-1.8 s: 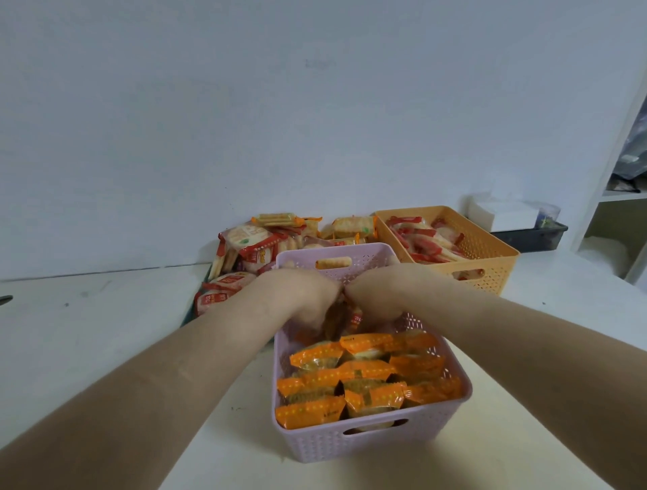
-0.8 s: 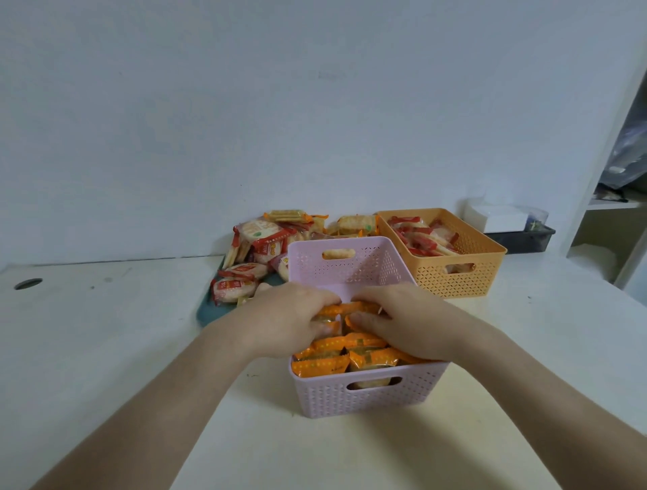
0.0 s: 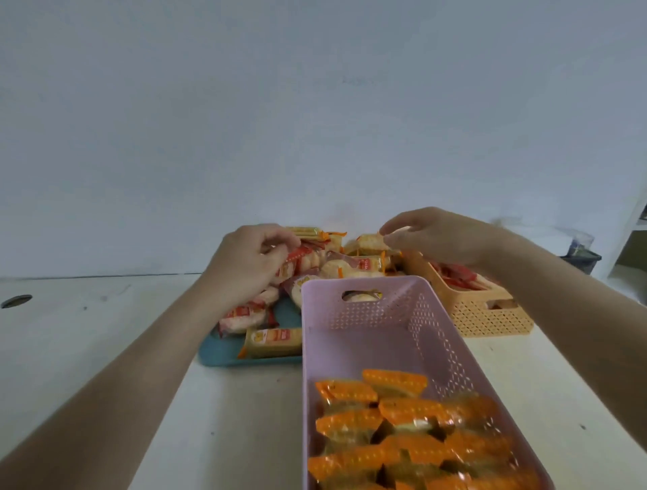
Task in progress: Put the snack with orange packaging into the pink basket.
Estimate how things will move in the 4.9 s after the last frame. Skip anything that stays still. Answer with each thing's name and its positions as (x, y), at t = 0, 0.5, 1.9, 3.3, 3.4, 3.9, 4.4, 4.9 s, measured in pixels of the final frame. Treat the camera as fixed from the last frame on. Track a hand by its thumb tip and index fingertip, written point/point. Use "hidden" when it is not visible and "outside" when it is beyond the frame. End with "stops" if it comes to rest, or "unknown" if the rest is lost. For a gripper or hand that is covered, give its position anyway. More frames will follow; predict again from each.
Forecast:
stack of orange snack packets: (366, 255) (362, 264) (355, 236) (355, 346) stops
orange snack packet: (305, 233) (305, 233) (305, 233) (318, 221) (326, 222) (332, 214) (321, 253) (366, 312)
pair of orange snack packets: hidden hidden hidden (360, 260) (358, 261) (369, 219) (384, 278) (391, 319)
left hand: (286, 245)/(306, 248) (343, 293)/(344, 262) (353, 254)/(348, 214) (326, 222)/(325, 204) (335, 229)/(332, 227) (343, 225)/(333, 227) (335, 269)/(345, 243) (370, 332)/(362, 327)
right hand: (379, 238)/(374, 236) (377, 293)/(354, 253) (356, 223)/(355, 231) (374, 260)/(359, 247) (374, 264)/(355, 251) (363, 207)/(369, 211) (381, 288)/(381, 261) (400, 328)/(404, 333)

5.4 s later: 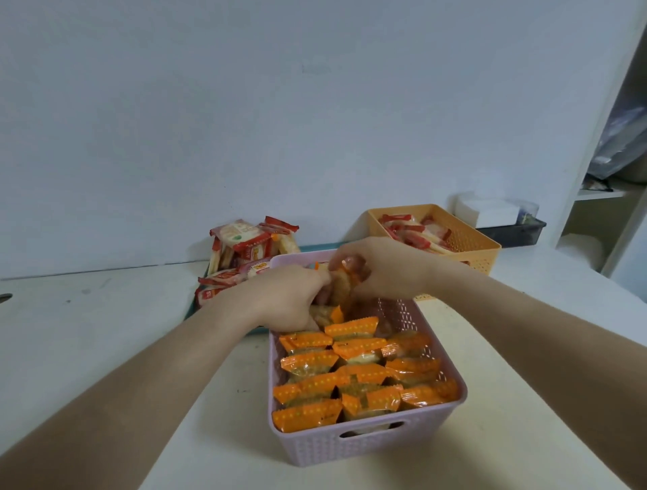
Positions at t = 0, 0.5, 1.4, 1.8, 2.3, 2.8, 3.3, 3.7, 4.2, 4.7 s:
pair of orange snack packets: (344, 283) (352, 292) (359, 285) (356, 296) (394, 320) stops
orange snack packet: (323, 315) (324, 302) (301, 325) stops
orange snack packet: hidden hidden (322, 281) (322, 291) (356, 284) (340, 309) (332, 314) (343, 315) stops
orange snack packet: hidden hidden hidden hidden hidden (354, 280) (375, 289) (381, 298) (388, 308) (388, 308)
orange snack packet: hidden hidden hidden hidden hidden hidden hidden (326, 302) (310, 304) (303, 303)
orange snack packet: hidden hidden hidden hidden hidden hidden hidden (350, 278) (339, 277) (331, 268)
left hand: (325, 327)/(328, 300) (333, 309)/(311, 323) (337, 297)/(336, 273) (331, 305)/(334, 301) (370, 299)/(369, 285) (350, 298)/(331, 322) (348, 291)/(310, 322) (322, 316)/(351, 299) (299, 308)/(318, 297) (318, 278)/(307, 302)
right hand: (347, 298)/(329, 273) (348, 295)/(332, 296) (376, 325)/(364, 322) (359, 307)/(343, 298) (380, 309)/(360, 293) (361, 262)/(341, 250) (374, 293)/(367, 271) (348, 308)/(365, 324) (352, 275)/(331, 250) (339, 275)/(337, 269)

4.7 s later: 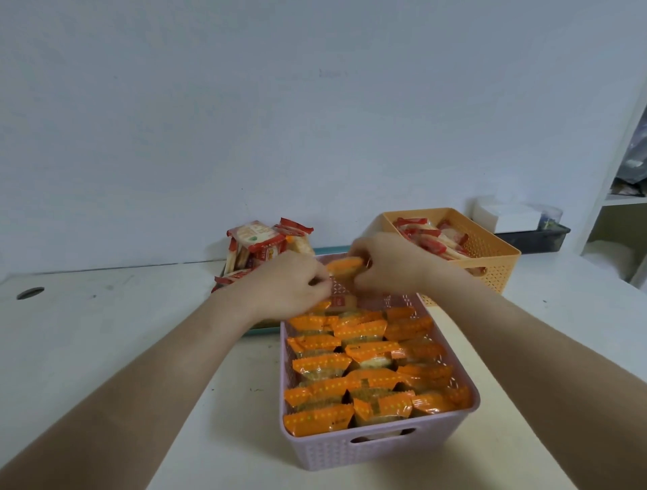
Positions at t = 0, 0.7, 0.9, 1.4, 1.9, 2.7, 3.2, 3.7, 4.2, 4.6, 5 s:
orange snack packet: (316, 305) (295, 308) stops
orange snack packet: (345, 271) (351, 303) (364, 301) hidden hidden hidden hidden hidden hidden hidden hidden
orange snack packet: hidden (347, 284) (346, 262) (358, 300) (351, 319) hidden hidden hidden hidden hidden hidden
orange snack packet: hidden hidden hidden hidden hidden hidden hidden hidden (305, 268) (300, 264) (288, 259)
orange snack packet: hidden hidden hidden (300, 248) (300, 248) (300, 248) (300, 248) (304, 258) (325, 271) (322, 251) (334, 263)
left hand: (332, 281)/(320, 305) (343, 281)/(345, 289) (354, 246)/(354, 237) (351, 290)/(336, 308) (344, 303)/(343, 310) (330, 281)/(317, 308) (267, 286)/(264, 266) (251, 263)/(246, 265) (297, 236)/(300, 242) (306, 252)/(303, 243) (289, 258)/(297, 231)
right hand: (353, 278)/(351, 272) (358, 289)/(347, 286) (354, 249)/(358, 224) (371, 289)/(371, 288) (354, 301)/(353, 309) (318, 233)/(309, 232) (291, 278)/(296, 274) (292, 253)/(293, 243) (312, 267)/(311, 253) (304, 232)/(310, 230) (318, 244)/(320, 230)

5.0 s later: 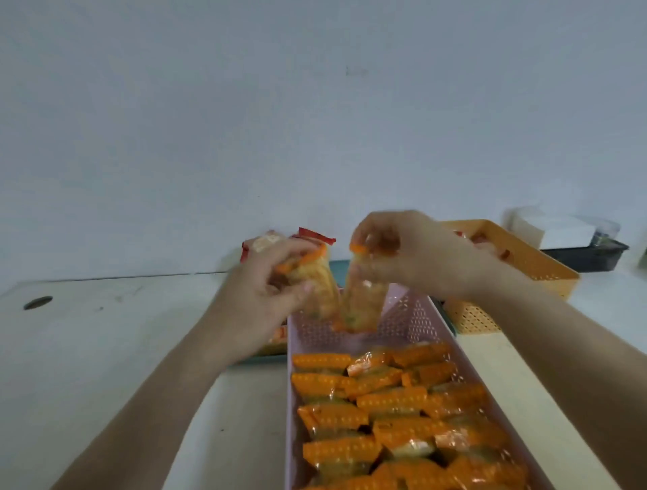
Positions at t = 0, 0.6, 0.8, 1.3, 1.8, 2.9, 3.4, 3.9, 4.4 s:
orange snack packet: (311, 283) (336, 364) (335, 367) (334, 375) (310, 351) stops
orange snack packet: (365, 288) (357, 327) (355, 339) (351, 355) (360, 349) stops
pair of orange snack packets: hidden hidden hidden (383, 280) (383, 280) (368, 234) (340, 258) (335, 292) (310, 289)
orange snack packet: hidden hidden hidden hidden (410, 290) (398, 262) (393, 267) (376, 305) (403, 341)
left hand: (313, 282)/(325, 252) (344, 329)/(331, 348) (374, 348)/(349, 320) (373, 395)/(337, 356) (339, 245)/(351, 248) (370, 240)/(360, 225) (359, 278)/(345, 235) (353, 320)/(348, 252) (323, 305)/(350, 272)
right hand: (349, 267)/(351, 250) (341, 347)/(327, 321) (345, 347)/(330, 299) (354, 345)/(334, 312) (412, 260)/(398, 243) (374, 248)/(391, 205) (370, 261)/(382, 238) (344, 307)/(343, 273) (340, 326)/(341, 290)

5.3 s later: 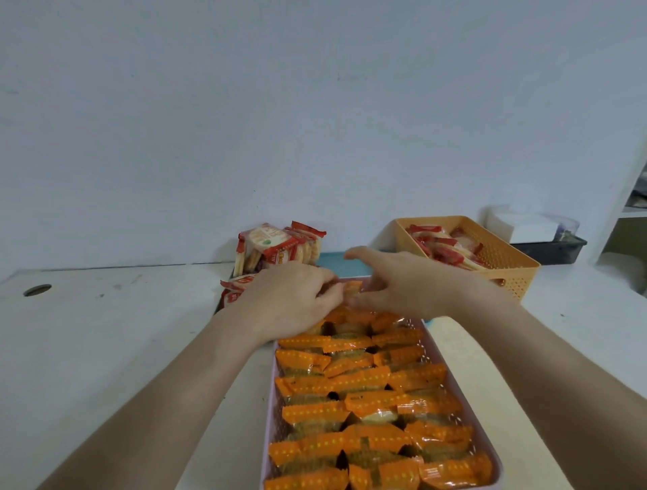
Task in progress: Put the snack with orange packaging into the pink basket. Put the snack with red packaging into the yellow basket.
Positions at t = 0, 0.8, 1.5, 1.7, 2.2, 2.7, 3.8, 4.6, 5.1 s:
pink perforated basket: (369, 394) (369, 394) (369, 394) (369, 394) (369, 394) (369, 394) (269, 353) (141, 351) (122, 314)
pair of orange snack packets: (334, 303) (306, 307) (306, 307) (306, 307) hidden hidden hidden hidden hidden
orange snack packet: (260, 320) (260, 320) (274, 251) (333, 231) (379, 288) (370, 308) hidden hidden hidden
left hand: (345, 283)/(337, 295) (244, 251)/(258, 248) (290, 272)/(267, 244) (304, 240)/(306, 225) (336, 294)/(351, 284) (356, 309)/(361, 285) (182, 331)/(206, 290) (150, 414)/(164, 355) (191, 322)/(199, 277)
right hand: (344, 300)/(337, 255) (318, 238)/(314, 239) (288, 244)/(286, 239) (354, 218)/(340, 206) (385, 270)/(364, 267) (363, 292)/(356, 284) (325, 287)/(322, 324) (196, 306)/(183, 324) (339, 291)/(354, 268)

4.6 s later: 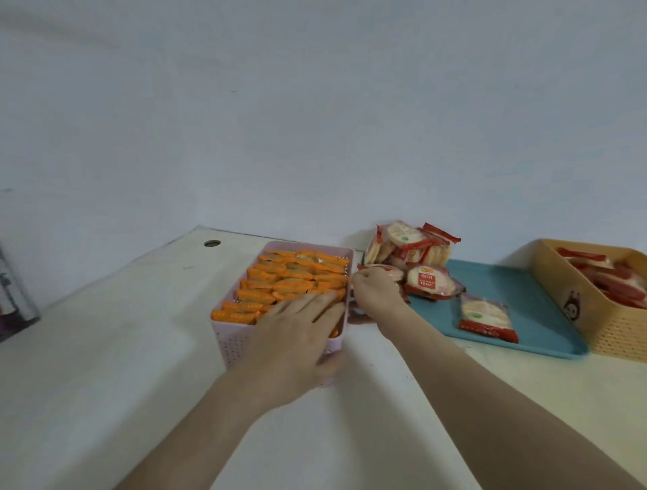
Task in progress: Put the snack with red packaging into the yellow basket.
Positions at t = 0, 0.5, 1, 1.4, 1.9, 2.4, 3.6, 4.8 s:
pink perforated basket: (285, 308) (270, 274) stops
yellow perforated basket: (602, 300) (602, 300) (602, 300) (602, 300) (602, 300) outside (595, 336) (595, 336)
bunch of red rice cracker packets: (430, 282) (430, 282) (443, 286) (472, 289) (633, 263) (639, 271) (530, 304) (528, 285)
red rice cracker packet: (385, 288) (385, 288) (390, 280) (403, 288) (420, 300) (420, 300) hidden hidden
left hand: (342, 356)/(343, 314) (351, 293)/(359, 257) (446, 283)/(428, 265) (469, 279)/(477, 260) (614, 264)/(638, 234) (599, 284)/(605, 246) (509, 365)/(505, 346) (505, 334)/(512, 331)
right hand: (359, 281)/(348, 293) (488, 299)/(503, 280) (463, 271)/(485, 266) (469, 270)/(478, 266) outside outside (564, 334)/(571, 306) (571, 339)/(576, 348)

